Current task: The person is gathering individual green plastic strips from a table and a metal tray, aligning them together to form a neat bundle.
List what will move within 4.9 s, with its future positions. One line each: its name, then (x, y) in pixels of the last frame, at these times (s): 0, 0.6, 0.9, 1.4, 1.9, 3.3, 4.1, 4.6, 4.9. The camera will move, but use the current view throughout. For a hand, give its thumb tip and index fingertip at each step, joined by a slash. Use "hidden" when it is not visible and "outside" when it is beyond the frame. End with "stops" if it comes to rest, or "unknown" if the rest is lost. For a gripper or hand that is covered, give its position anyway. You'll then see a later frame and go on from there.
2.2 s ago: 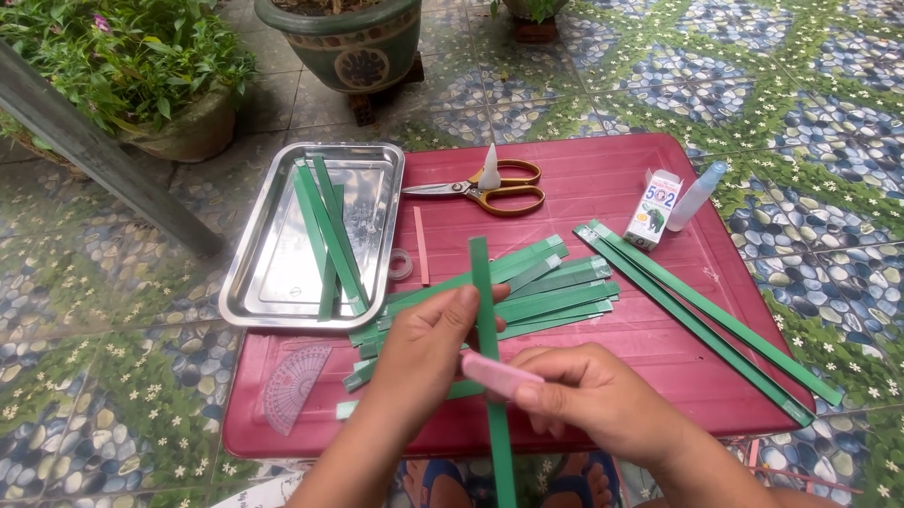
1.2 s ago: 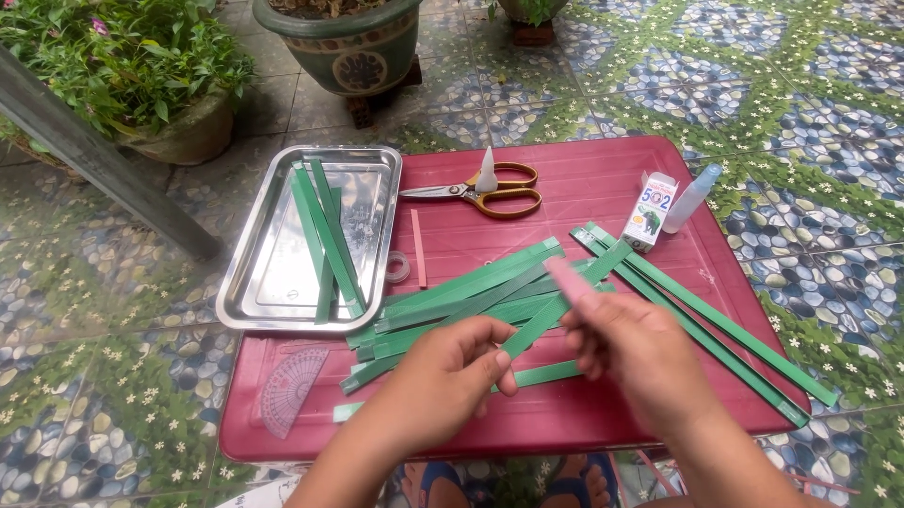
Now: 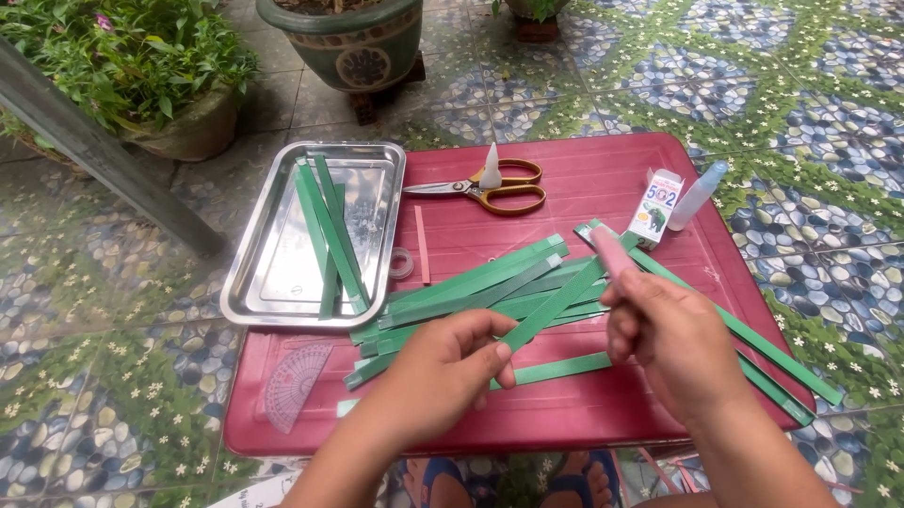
pink folded pad: (613, 258) (562, 293) (581, 278) (537, 309) (526, 318) (609, 268) (606, 267) (568, 288) (590, 272)
green plastic strip: (514, 339) (523, 311) (519, 315) (518, 315) (524, 315) hidden hidden hidden hidden
green plastic strip: (520, 375) (520, 375) (520, 375) (520, 375) (520, 375) (520, 375) (481, 388) (480, 363) (498, 345)
left hand: (504, 347)/(520, 332) (509, 332)/(513, 308) (510, 336)/(513, 312) (507, 339)/(508, 310) (511, 344)/(511, 316) (495, 374)/(489, 344) (459, 397)/(478, 384) (484, 350)/(484, 356) (491, 343)/(494, 353)
right hand: (630, 276)/(609, 303) (580, 310)/(560, 345) (596, 295)/(575, 330) (551, 322)/(537, 363) (537, 336)/(535, 380) (617, 283)/(602, 319) (613, 283)/(600, 317) (580, 302)/(564, 344) (602, 286)/(581, 325)

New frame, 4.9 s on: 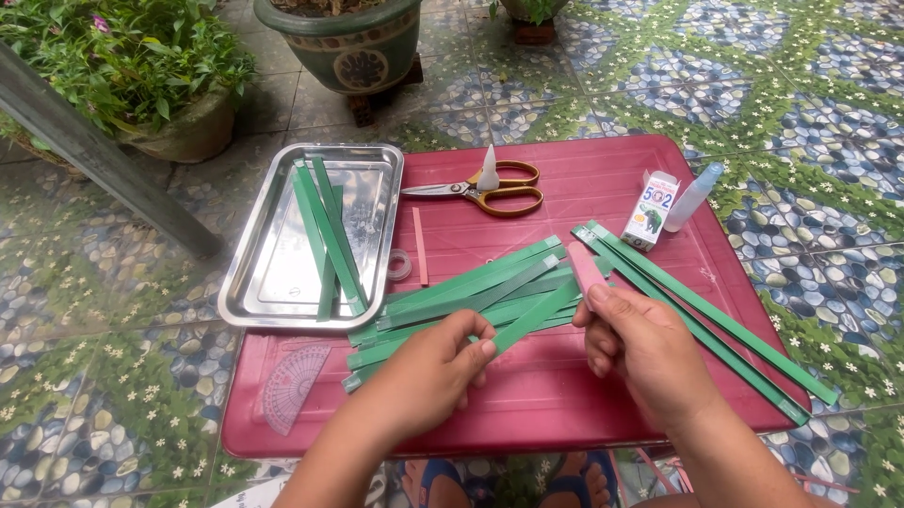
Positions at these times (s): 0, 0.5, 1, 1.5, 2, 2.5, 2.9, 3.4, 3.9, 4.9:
pink folded pad: (586, 272) (575, 281) (601, 269) (612, 263) (525, 319) (512, 336) (557, 295) (540, 307) (527, 323) (610, 263)
green plastic strip: (494, 344) (496, 341) (503, 340) (498, 338) (492, 337) (510, 337) (499, 340) (503, 338) (503, 335) (440, 344)
left hand: (488, 344)/(491, 353) (489, 343)/(496, 343) (495, 346)/(501, 346) (490, 343)/(499, 345) (500, 349)/(508, 334) (500, 350)/(499, 383) (501, 349)/(523, 361) (506, 351)/(504, 382) (500, 347)/(513, 369) (466, 320)/(515, 329)
right hand: (597, 286)/(577, 325) (584, 297)/(576, 340) (608, 280)/(594, 322) (615, 277)/(604, 314) (539, 334)/(538, 374) (517, 344)/(530, 392) (562, 308)/(558, 351) (544, 311)/(544, 373) (537, 338)/(547, 382) (619, 279)/(600, 313)

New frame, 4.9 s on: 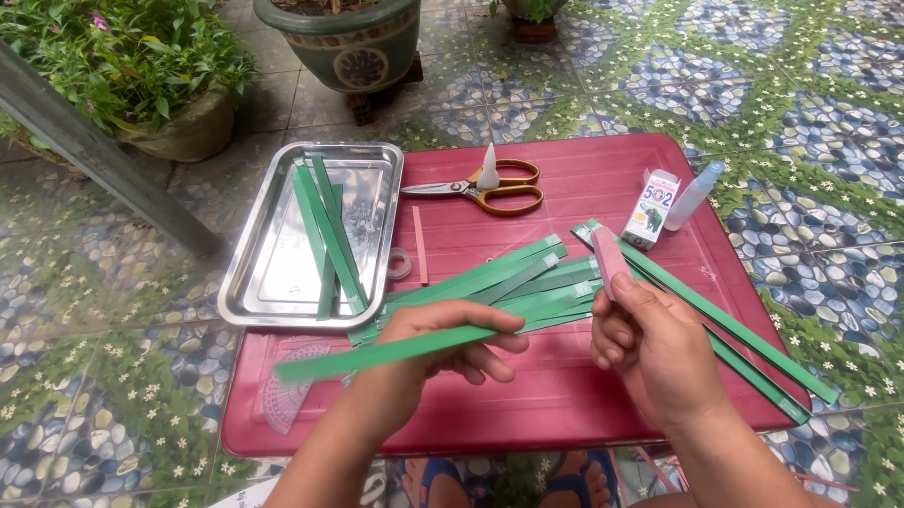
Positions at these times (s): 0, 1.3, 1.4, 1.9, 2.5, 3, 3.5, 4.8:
pink folded pad: (610, 261) (588, 268) (565, 283) (558, 289) (535, 303) (575, 276) (574, 278) (623, 303)
green plastic strip: (438, 340) (488, 345) (492, 341) (496, 340) (492, 338) (490, 337) (493, 339) hidden
left hand: (466, 317)/(514, 326) (500, 348)/(505, 324) (501, 348)/(506, 327) (504, 350)/(507, 328) (498, 340)/(507, 341) (495, 331)/(527, 342) (500, 337)/(525, 357) (474, 328)/(485, 304)
right hand: (619, 277)/(600, 311) (600, 283)/(586, 321) (576, 302)/(564, 343) (569, 309)/(561, 350) (545, 320)/(541, 361) (584, 287)/(571, 325) (581, 291)/(569, 332) (620, 309)/(638, 357)

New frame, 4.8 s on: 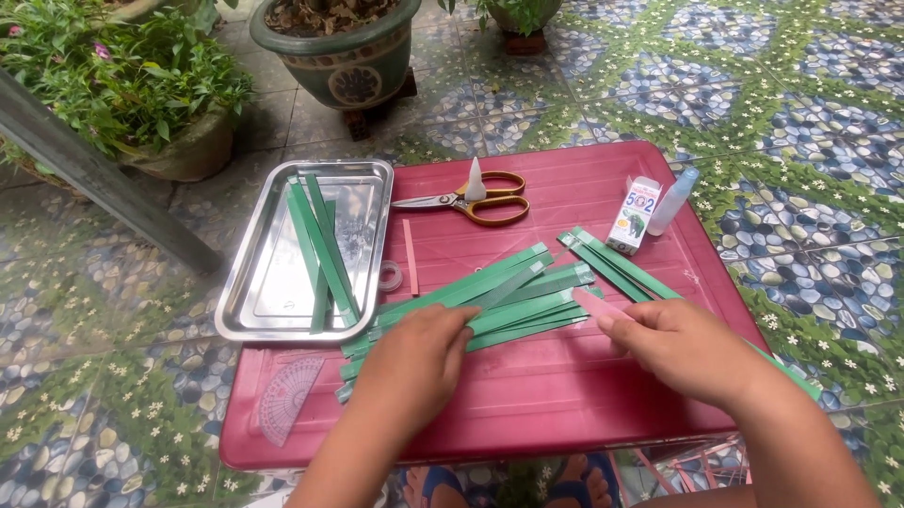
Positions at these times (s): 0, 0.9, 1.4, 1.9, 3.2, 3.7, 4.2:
pink folded pad: (600, 308) (671, 323) (674, 331) (661, 334) (593, 344) stops
bundle of green plastic strips: (473, 313) (477, 341) (475, 343) (476, 338) (362, 270) (369, 273) (379, 269)
left hand: (464, 335)/(475, 312) (483, 362)/(464, 334) (476, 359)/(466, 344) (467, 353)/(469, 340) (403, 298)/(406, 282) (407, 298)/(412, 281) (413, 292)/(420, 275)
right hand: (603, 314)/(622, 360) (662, 328)/(689, 365) (638, 335)/(686, 370) (640, 337)/(691, 373) (754, 429)/(765, 450) unknown

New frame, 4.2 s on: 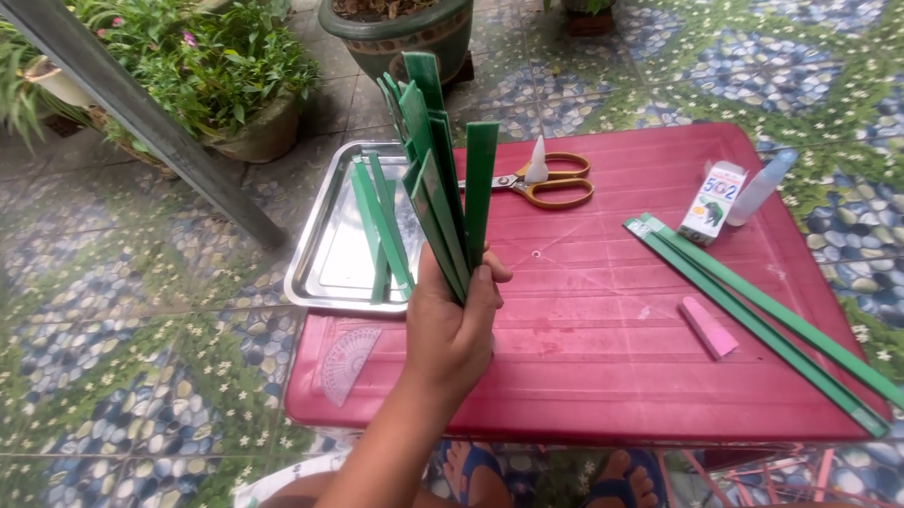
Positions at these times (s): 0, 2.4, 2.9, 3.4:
bundle of green plastic strips: (451, 240) (564, 308) (564, 303) (545, 304)
left hand: (483, 267)/(490, 249) (552, 316)/(586, 313) (544, 312)/(577, 304) (511, 302)/(536, 280)

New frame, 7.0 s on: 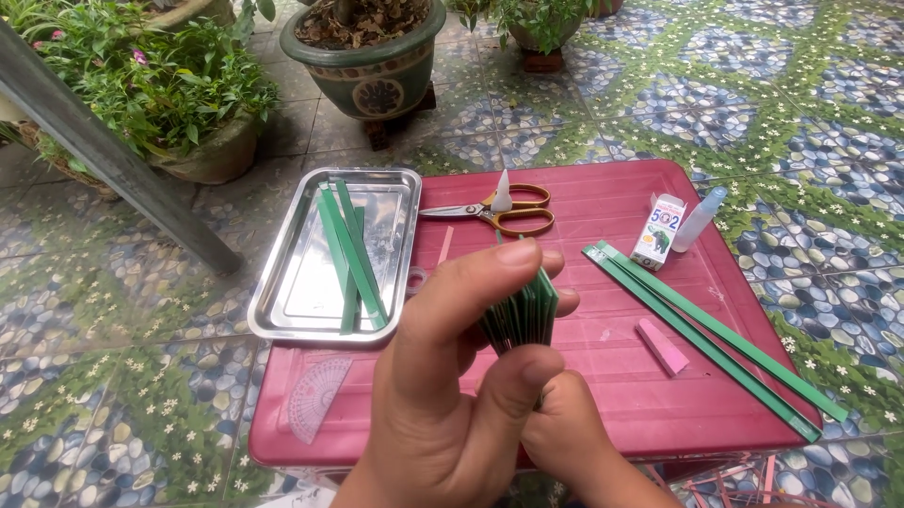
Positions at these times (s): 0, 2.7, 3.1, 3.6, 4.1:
bundle of green plastic strips: (524, 325) (504, 315) (450, 334) (435, 345) (404, 362)
left hand: (538, 361)/(517, 264) (537, 324)/(541, 332) (452, 279)/(466, 288) (417, 268)/(430, 268) (284, 255)/(354, 325)
right hand: (477, 464)/(513, 490) (456, 500)/(497, 507) (467, 454)/(488, 470) (460, 460)/(494, 484) (449, 473)/(487, 482)

